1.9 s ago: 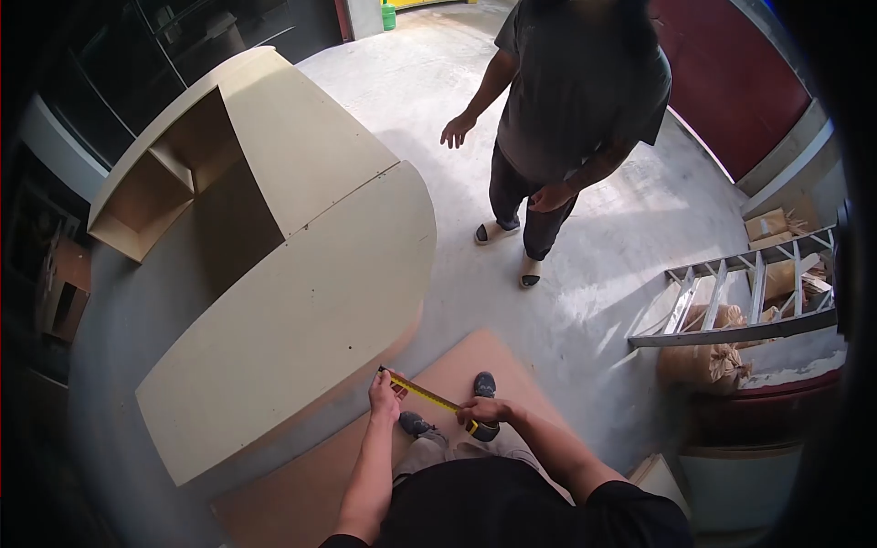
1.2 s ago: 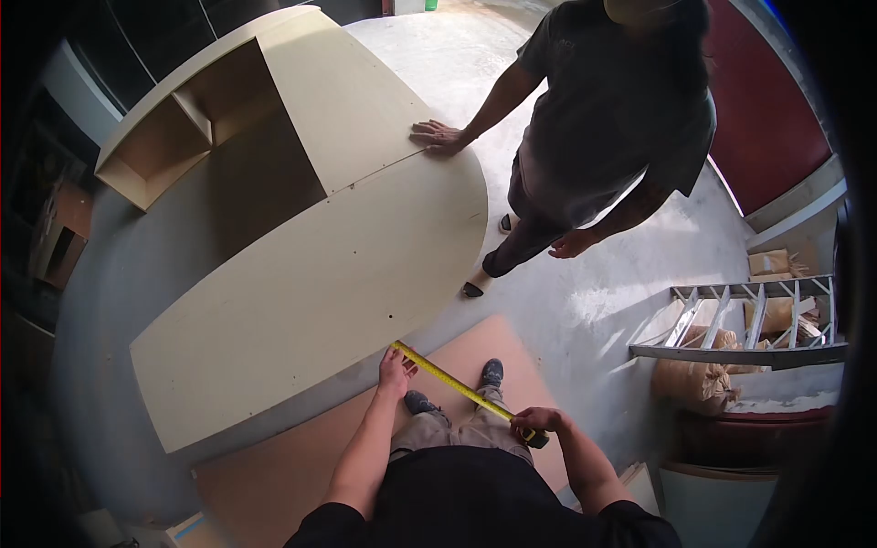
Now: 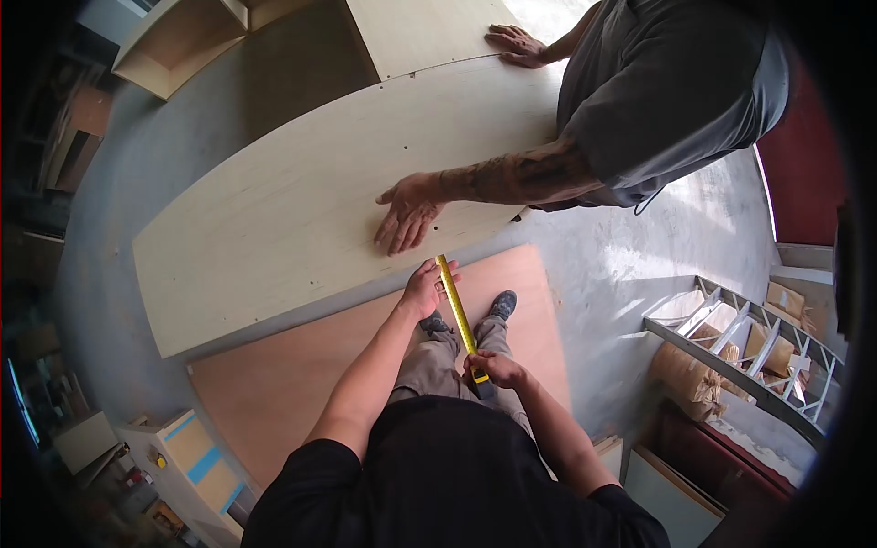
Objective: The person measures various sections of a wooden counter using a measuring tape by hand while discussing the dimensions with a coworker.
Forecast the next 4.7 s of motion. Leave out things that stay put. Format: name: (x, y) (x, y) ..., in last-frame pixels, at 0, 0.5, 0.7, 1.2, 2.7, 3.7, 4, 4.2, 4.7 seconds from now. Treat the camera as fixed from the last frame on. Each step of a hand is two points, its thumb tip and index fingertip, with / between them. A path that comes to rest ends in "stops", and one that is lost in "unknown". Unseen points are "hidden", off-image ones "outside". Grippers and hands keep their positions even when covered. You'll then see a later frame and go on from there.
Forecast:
yellow and black tape measure: (481, 379) (478, 381) (475, 380) (510, 382) (509, 343) (601, 305) (598, 289) (594, 274) (606, 292)
left hand: (440, 266)/(446, 259) (441, 267)/(446, 259) (441, 276)/(450, 272) (423, 332)/(425, 336) (397, 364)/(399, 368) (455, 355)/(451, 359) (466, 362)/(462, 365) stops
right hand: (471, 358)/(466, 370) (467, 355)/(463, 365) (467, 354)/(462, 364) (502, 371)/(498, 372) (496, 328)/(494, 337) (580, 294)/(586, 301) (576, 277)/(581, 288) (576, 272)/(575, 273) (581, 285)/(583, 291)

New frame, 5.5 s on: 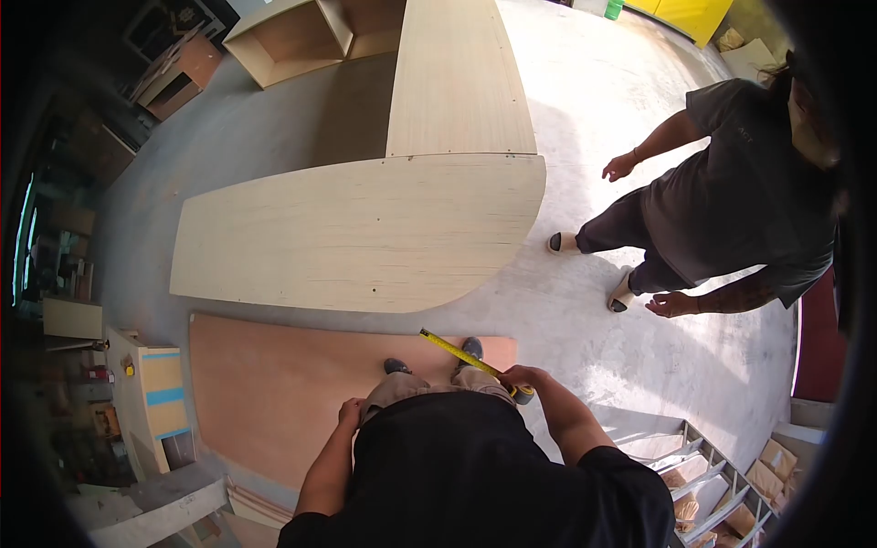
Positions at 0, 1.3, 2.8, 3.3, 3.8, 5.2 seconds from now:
yellow and black tape measure: (521, 392) (470, 368) (328, 347) (327, 346) (320, 337) (346, 352)
left hand: (363, 401)/(366, 400) (373, 278)/(375, 275) (367, 163)/(368, 158) stops
right hand: (497, 378)/(501, 386) (450, 349)/(453, 362) (348, 341)/(341, 352) (348, 341)/(342, 353) (346, 338)/(339, 349) (367, 337)/(363, 349)

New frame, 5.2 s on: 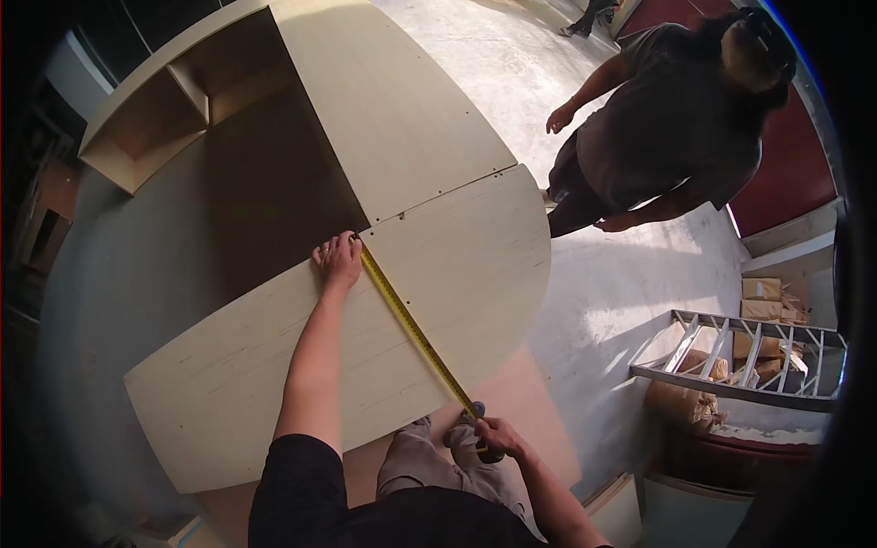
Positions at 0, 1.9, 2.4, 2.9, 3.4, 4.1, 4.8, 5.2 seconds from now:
yellow and black tape measure: (488, 449) (610, 384) (584, 429) (584, 443) (601, 446) (596, 421) (592, 420) (544, 477)
left hand: (357, 243)/(349, 234) (456, 445)/(421, 439) (471, 513)/(459, 508) (467, 544)/(465, 543) (490, 506)/(485, 507) (513, 515)/(506, 516) (505, 533)/(498, 532) outside
right hand: (480, 421)/(477, 434) (605, 378)/(602, 360) (579, 425)/(580, 415) (572, 444)/(571, 441) (590, 443)/(588, 444) (583, 421)/(583, 422) (586, 427)/(583, 420) (528, 482)/(533, 483)

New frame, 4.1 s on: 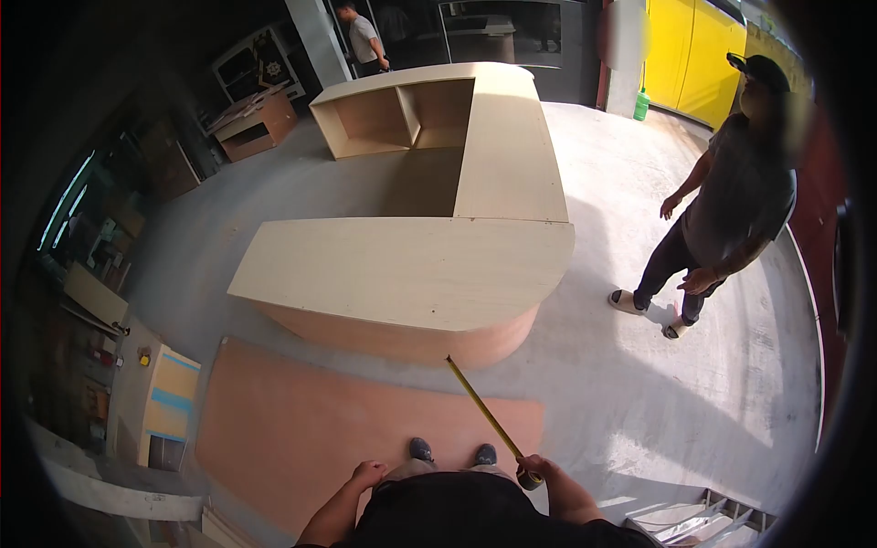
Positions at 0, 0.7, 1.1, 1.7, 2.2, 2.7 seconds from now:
yellow and black tape measure: (529, 477) (525, 467) (437, 453) (353, 429) (289, 362) (261, 338)
left hand: (387, 466)/(384, 469) (367, 479)/(365, 482) (317, 479)/(321, 482) (282, 503)/(288, 508) (224, 439)/(230, 442) (198, 388)/(202, 390)
right hand: (516, 461)/(518, 470) (514, 469)/(518, 462) (423, 447)/(426, 453) (338, 423)/(342, 430) (276, 361)/(284, 364) (250, 338)/(257, 342)

